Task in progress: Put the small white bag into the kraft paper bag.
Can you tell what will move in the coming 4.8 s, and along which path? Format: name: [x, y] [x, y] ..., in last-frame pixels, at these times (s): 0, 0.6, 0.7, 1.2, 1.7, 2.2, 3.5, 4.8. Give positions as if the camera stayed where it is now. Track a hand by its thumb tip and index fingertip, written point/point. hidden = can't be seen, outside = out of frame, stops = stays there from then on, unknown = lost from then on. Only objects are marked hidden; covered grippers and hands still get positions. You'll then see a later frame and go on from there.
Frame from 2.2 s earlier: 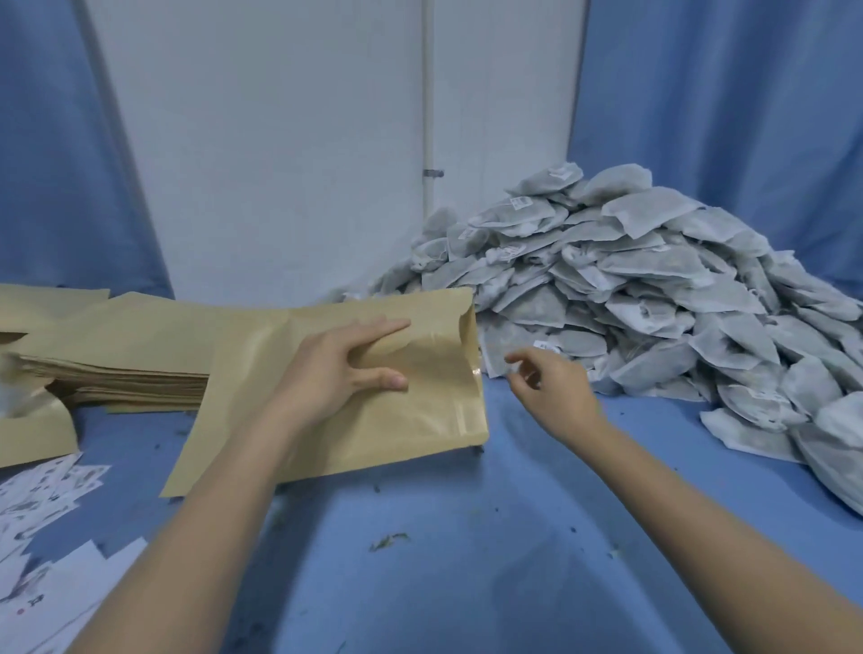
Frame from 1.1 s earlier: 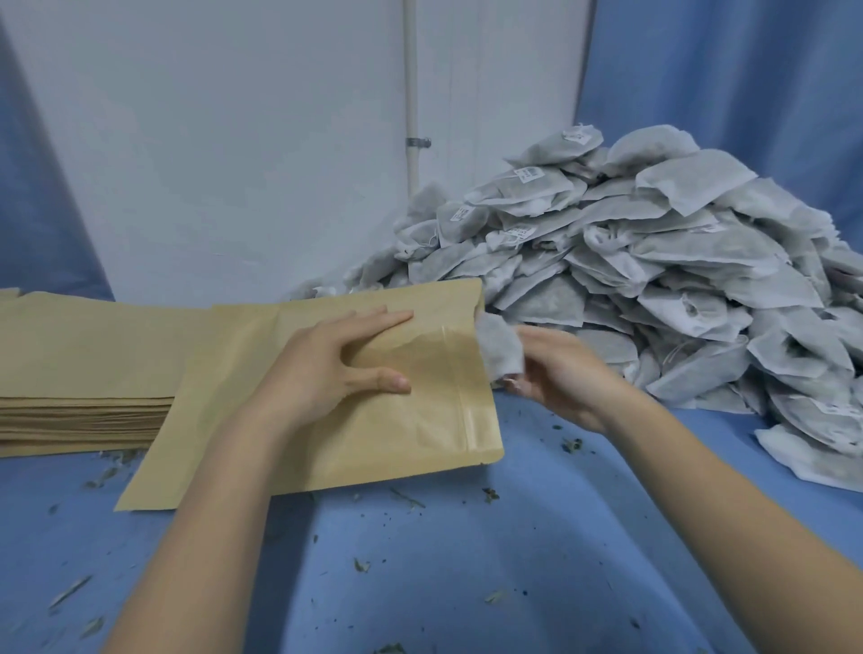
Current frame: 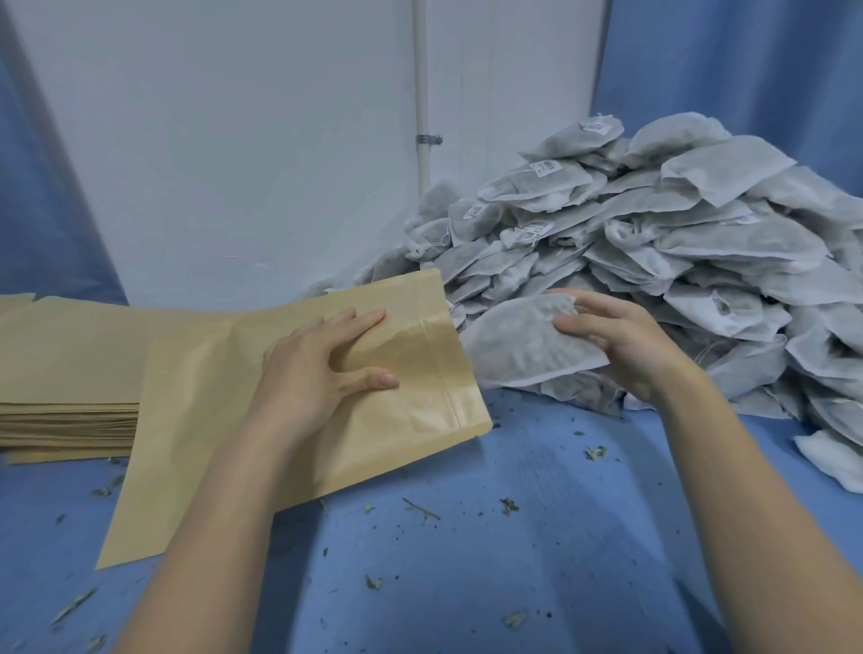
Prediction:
kraft paper pouch with window: [297, 409] [357, 409] [357, 408] [344, 400] [384, 400] [351, 407] [354, 415] [374, 489]
small white sachet: hidden [641, 350] [632, 342] [572, 317] hidden hidden hidden hidden
small white sachet: hidden hidden hidden hidden [593, 367] [567, 376] hidden hidden
small white sachet: hidden hidden hidden hidden [637, 370] [637, 370] [593, 373] hidden
left hand: [402, 377]/[388, 305] [464, 395]/[457, 312] [464, 396]/[457, 315] [445, 377]/[432, 302] [480, 390]/[476, 312] [454, 384]/[444, 310] [459, 387]/[450, 315] [494, 360]/[511, 331]
right hand: [553, 326]/[540, 299] [512, 342]/[510, 348] [563, 356]/[575, 336] [619, 287]/[624, 321] [485, 338]/[475, 331] [553, 390]/[572, 372] [602, 368]/[587, 364] [505, 424]/[475, 395]

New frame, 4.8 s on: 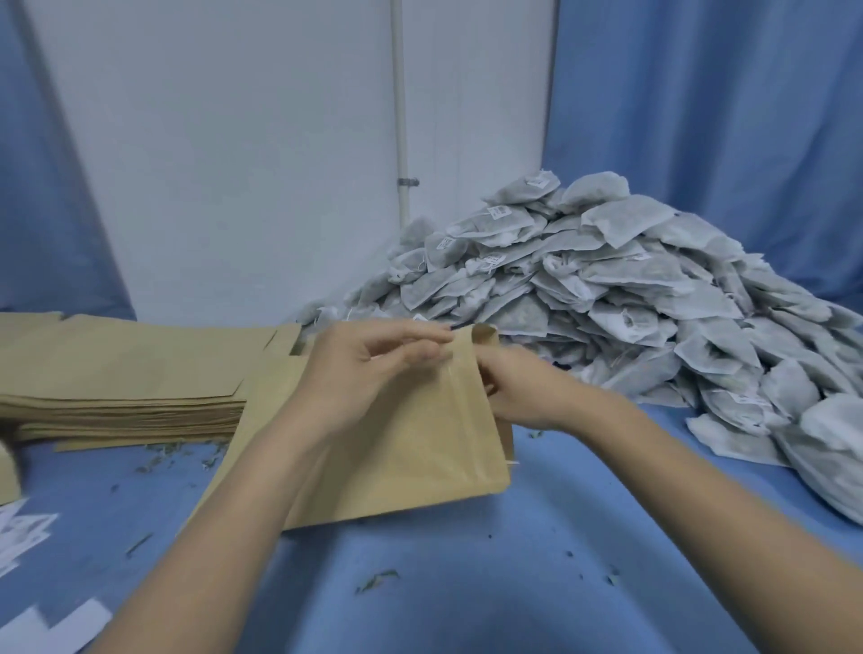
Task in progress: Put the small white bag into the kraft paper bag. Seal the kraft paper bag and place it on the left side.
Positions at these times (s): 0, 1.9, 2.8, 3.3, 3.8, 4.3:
kraft paper pouch with window: [364, 434] outside outside outside outside [177, 429]
left hand: [440, 353]/[451, 334] outside outside outside outside outside/[61, 199]
right hand: [456, 402]/[434, 382] outside outside outside outside/[86, 100] [220, 226]/[215, 117]

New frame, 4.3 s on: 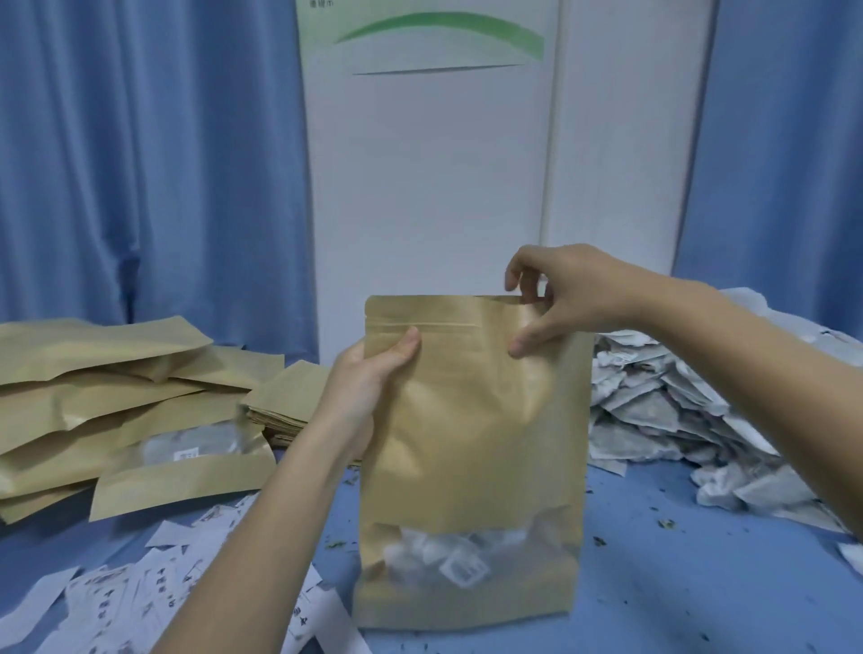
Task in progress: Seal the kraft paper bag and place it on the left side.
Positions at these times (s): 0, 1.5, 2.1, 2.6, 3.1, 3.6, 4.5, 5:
kraft paper pouch with window: [472, 458] [488, 468] [474, 463] [467, 462] [475, 464] [479, 450] [212, 418] outside
left hand: [422, 330]/[432, 333] [405, 334]/[402, 366] [382, 336]/[384, 361] [360, 337]/[367, 353] [381, 336]/[386, 366] [430, 405]/[408, 371] [86, 457]/[170, 435] [130, 444]/[146, 456]
right hand: [504, 352]/[500, 292] [439, 348]/[479, 334] [474, 348]/[510, 345] [518, 345]/[558, 343] [441, 348]/[464, 334] [504, 317]/[562, 337] [322, 401]/[304, 411] [126, 443]/[111, 455]

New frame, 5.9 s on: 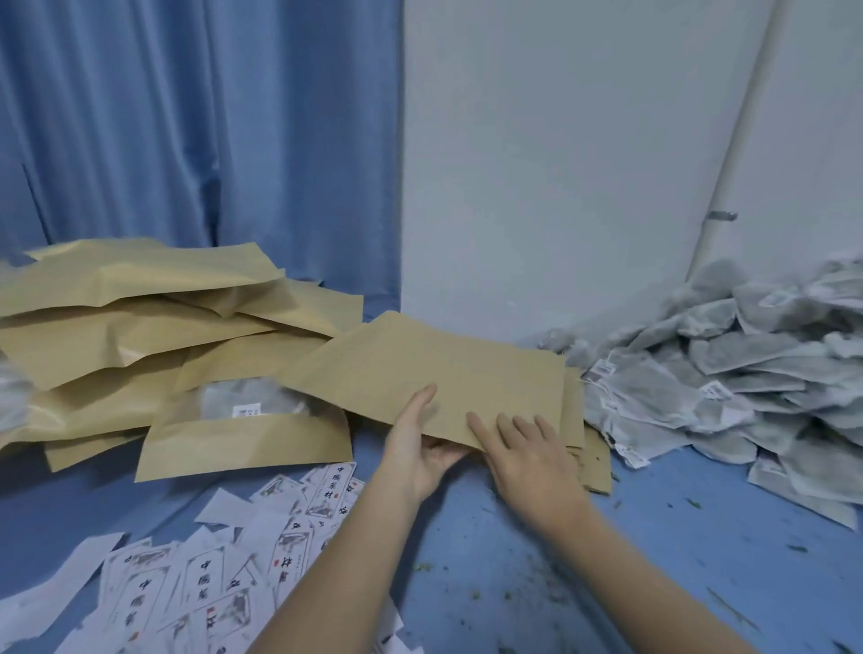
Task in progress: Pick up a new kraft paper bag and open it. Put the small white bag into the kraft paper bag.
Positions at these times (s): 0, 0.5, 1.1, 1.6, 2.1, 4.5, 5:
kraft paper pouch with window: [431, 378] [513, 260] [590, 651] [592, 639] [591, 589] hidden [758, 628]
left hand: [446, 390]/[450, 393] [398, 409]/[432, 314] [570, 630]/[505, 458] [620, 457]/[619, 489] [595, 494]/[613, 534] unknown
right hand: [498, 449]/[480, 417] [610, 346]/[560, 362] [669, 509]/[663, 509] [608, 528]/[607, 534] [618, 539]/[605, 556] unknown

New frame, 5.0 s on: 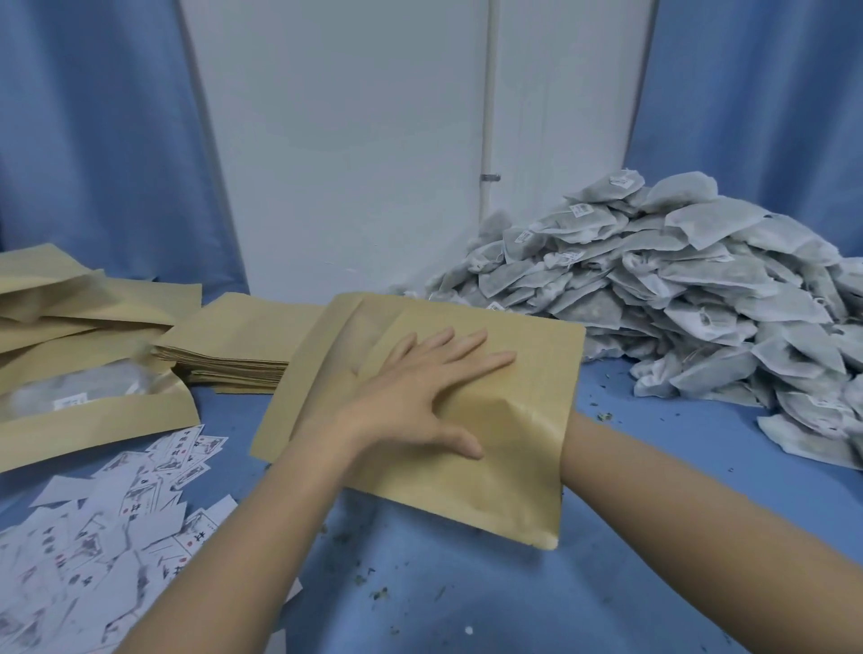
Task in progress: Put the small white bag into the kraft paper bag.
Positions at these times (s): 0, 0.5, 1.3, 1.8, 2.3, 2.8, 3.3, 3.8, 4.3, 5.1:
kraft paper pouch with window: [425, 411] [501, 368] [517, 370] [511, 368] [509, 369] [548, 364] [534, 349] [547, 336] [600, 368] [532, 376]
small white sachet: hidden hidden hidden hidden hidden hidden [697, 322] [676, 323] hidden hidden
small white sachet: hidden hidden hidden hidden hidden hidden hidden hidden [731, 319] [712, 328]
left hand: [489, 450]/[519, 348] [549, 379]/[570, 311] [578, 380]/[574, 313] [577, 379]/[576, 315] [575, 380]/[572, 318] [606, 380]/[608, 320] [600, 366]/[594, 306] [609, 347]/[604, 284] [656, 396]/[674, 331] [619, 362]/[610, 311]

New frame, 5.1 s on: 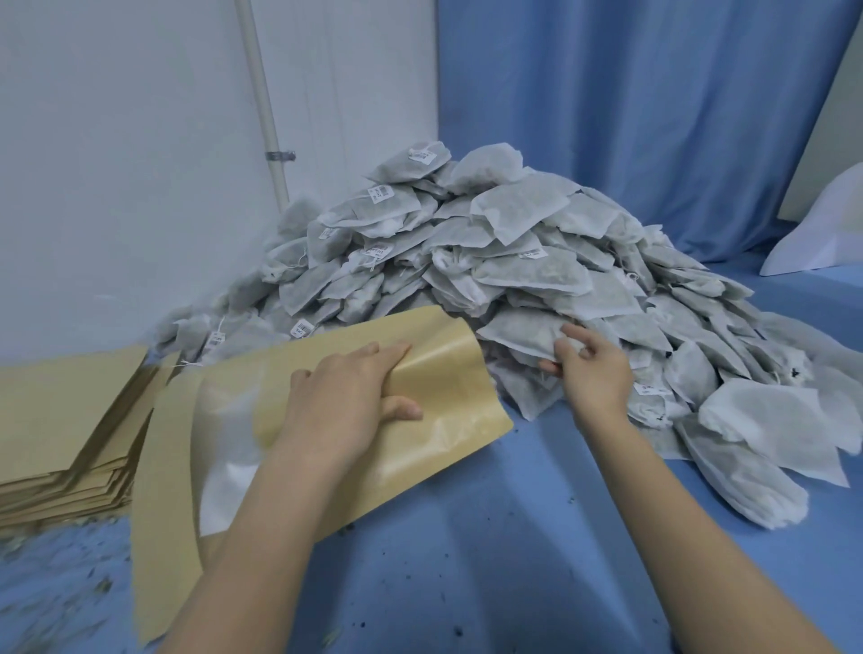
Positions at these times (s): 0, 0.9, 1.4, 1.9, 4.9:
small white sachet: [529, 333] [497, 371] hidden hidden hidden
left hand: [426, 400]/[412, 328] [412, 410]/[407, 345] [416, 414]/[415, 346] [411, 419]/[415, 352] outside
right hand: [563, 340]/[559, 325] [499, 356]/[495, 354] [500, 354]/[481, 354] [497, 393]/[505, 371] outside

